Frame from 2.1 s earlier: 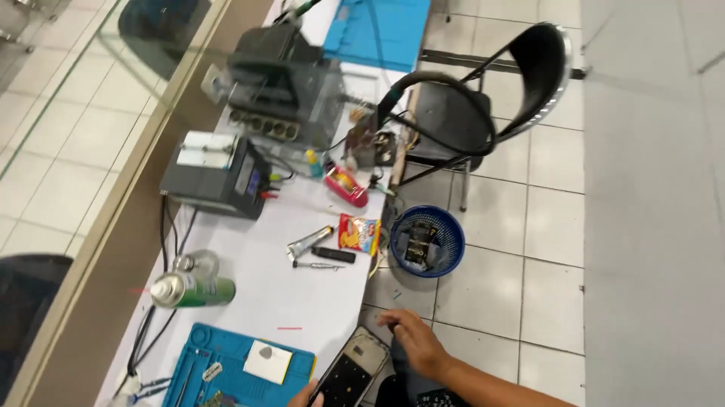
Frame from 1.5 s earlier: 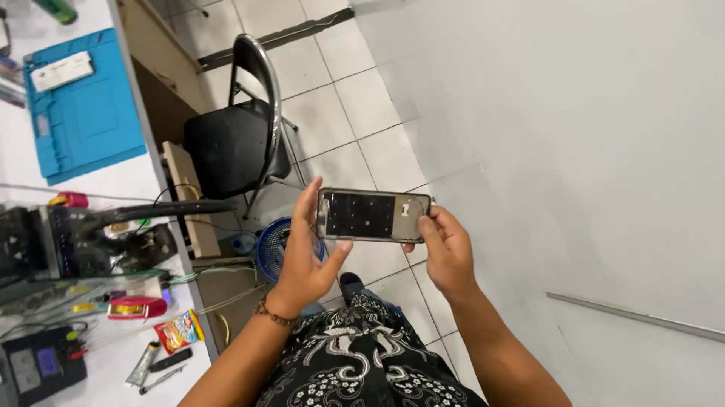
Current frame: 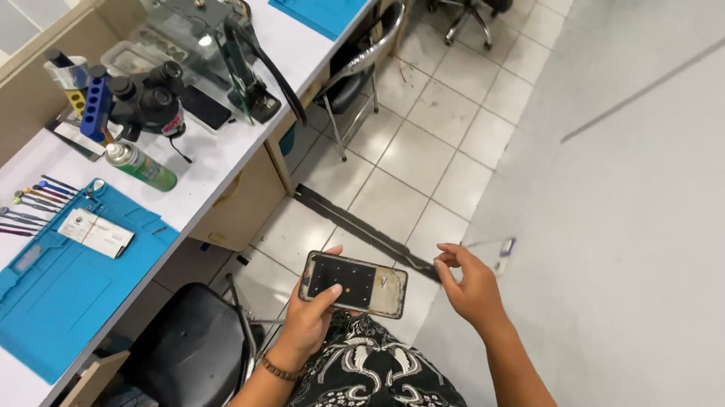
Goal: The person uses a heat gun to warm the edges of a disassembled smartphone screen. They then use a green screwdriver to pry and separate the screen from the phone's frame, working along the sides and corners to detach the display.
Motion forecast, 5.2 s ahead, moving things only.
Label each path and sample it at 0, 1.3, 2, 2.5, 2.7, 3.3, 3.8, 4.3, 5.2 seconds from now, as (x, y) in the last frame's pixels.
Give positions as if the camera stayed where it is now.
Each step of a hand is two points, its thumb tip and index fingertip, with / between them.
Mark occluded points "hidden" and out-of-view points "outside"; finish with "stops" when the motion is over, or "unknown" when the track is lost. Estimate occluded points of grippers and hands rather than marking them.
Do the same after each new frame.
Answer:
smartphone frame with black centre: (353, 284) outside (312, 20) (326, 267) (315, 367) outside outside outside outside
green-handled screwdriver: hidden outside outside (306, 194) (269, 329) outside outside outside outside
left hand: (343, 284)/(343, 251) outside (305, 11)/(283, 15) (325, 282)/(320, 284) (314, 398)/(305, 398) outside outside outside outside
right hand: (440, 264)/(438, 250) outside outside (301, 196)/(276, 214) (286, 337)/(263, 354) outside outside outside outside

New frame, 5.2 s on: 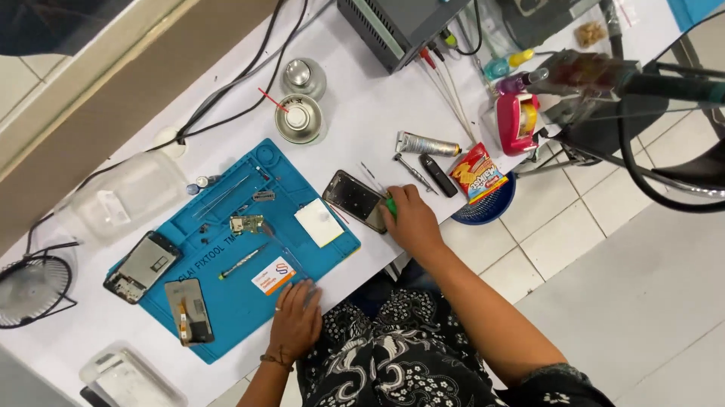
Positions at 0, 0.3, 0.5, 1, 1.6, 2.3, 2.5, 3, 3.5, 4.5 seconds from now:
smartphone frame with black centre: (357, 201) (357, 201) (359, 202) (359, 202) (359, 202) (359, 202) (359, 202) (354, 203) (358, 271) (368, 255)
green-handled screwdriver: (390, 203) (390, 191) (387, 190) (407, 203) stops
red snack packet: (477, 173) (477, 173) (477, 173) (479, 170) (495, 231) hidden hidden hidden hidden hidden
wooden desk drawer with gold handle: (452, 198) (452, 198) (452, 198) (452, 198) (441, 215) (448, 211) (448, 206) (448, 206) (448, 206) (454, 214)
left hand: (319, 307)/(321, 291) (316, 311)/(314, 299) (314, 311)/(309, 300) (405, 320)/(411, 308) (453, 260)/(455, 243) (445, 271)/(451, 251) (437, 298)/(442, 283) (372, 327)/(376, 317) (360, 297)/(356, 253) (341, 258)/(389, 244)
right hand: (383, 208)/(388, 190) (390, 201)/(392, 173) (387, 198)/(391, 178) (469, 207)/(491, 188) (493, 262)/(506, 243) (524, 232)/(525, 230) (520, 246)/(517, 243) (364, 235)/(382, 225) (380, 313)/(392, 282) (422, 236)/(429, 228)

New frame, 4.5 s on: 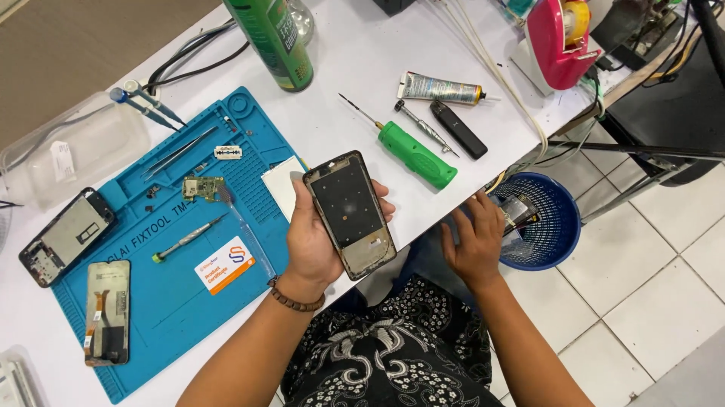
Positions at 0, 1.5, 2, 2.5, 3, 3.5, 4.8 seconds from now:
smartphone frame with black centre: (349, 215) (357, 230) (354, 229) (357, 226) (358, 214) (355, 218) (348, 215)
black and teal heat gun: hidden hidden hidden outside (628, 217) (494, 217) (477, 202)
wooden desk drawer with gold handle: (489, 188) (422, 231) stops
left hand: (292, 183)/(374, 174) (323, 196)/(371, 185) (313, 196)/(366, 183) (348, 202)/(353, 180) (345, 199)/(342, 190) (341, 208)/(340, 200) (338, 208)/(337, 200)

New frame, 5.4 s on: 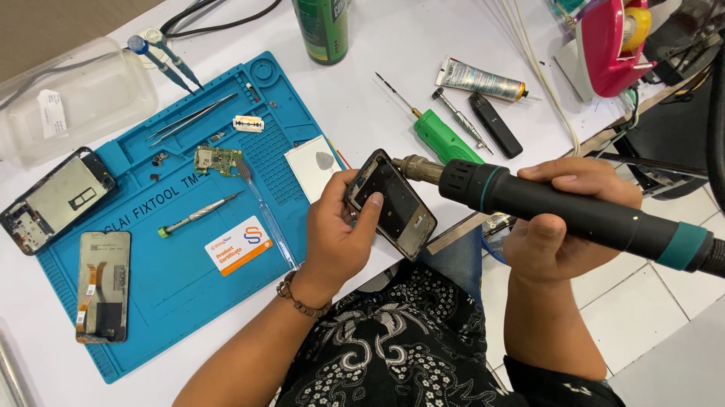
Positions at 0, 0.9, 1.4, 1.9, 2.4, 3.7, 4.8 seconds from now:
smartphone frame with black centre: (392, 205) (390, 204) (388, 201) (386, 199) (383, 197) (378, 191) (375, 185)
left hand: (378, 196)/(376, 188) (376, 196)/(373, 186) (375, 195)/(371, 184) (371, 192)/(368, 183) (367, 190)/(365, 178) (361, 185)/(357, 175) (356, 183)/(351, 169)
right hand: (559, 222)/(570, 185) (558, 221)/(568, 186) (554, 220)/(565, 190) (557, 218)/(567, 192) (552, 217)/(565, 194) (554, 212)/(565, 196) (543, 212)/(547, 196)

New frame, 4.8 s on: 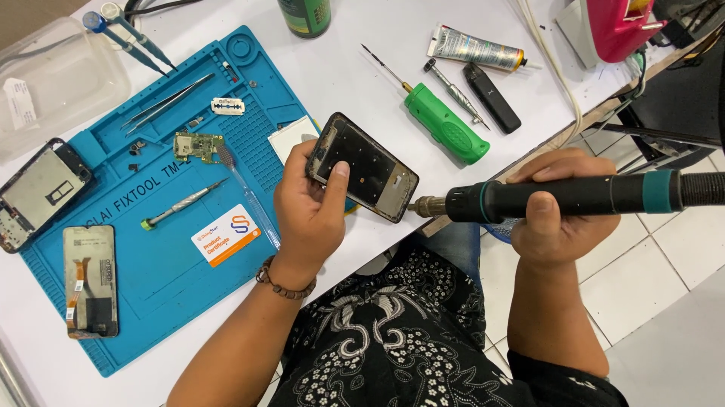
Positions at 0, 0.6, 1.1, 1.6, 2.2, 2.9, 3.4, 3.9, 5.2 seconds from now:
black and teal heat gun: (555, 198) (544, 202) (541, 201) (539, 200) (538, 191) (532, 183) (501, 175) (466, 154) (422, 114)
left hand: (341, 166)/(337, 151) (340, 165)/(333, 147) (339, 165)/(331, 144) (338, 164)/(330, 145) (331, 154)/(313, 135) outside unknown
right hand: (541, 191)/(547, 173) (532, 196)/(536, 177) (529, 196)/(532, 178) (529, 195)/(530, 173) (525, 184)/(530, 167) (515, 175)/(521, 161) (484, 165)/(491, 155) (448, 146)/(456, 135) (404, 107)/(416, 94)

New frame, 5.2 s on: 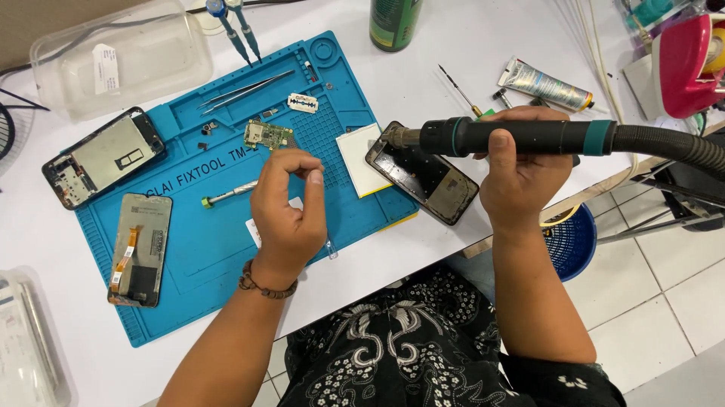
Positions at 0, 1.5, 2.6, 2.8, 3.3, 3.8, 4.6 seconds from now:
black and teal heat gun: (515, 137) (509, 146) (546, 163) (556, 167) (572, 178) (589, 187) (623, 187)
left hand: (311, 168)/(319, 165) (318, 173)/(329, 171) (325, 176)/(337, 176) (327, 177)/(338, 176) stops
right hand: (501, 127)/(510, 117) (495, 137)/(499, 124) (534, 148)/(532, 142) (542, 153)/(541, 149) (559, 163)/(556, 163) (572, 172)/(568, 174) (614, 171)/(609, 173)

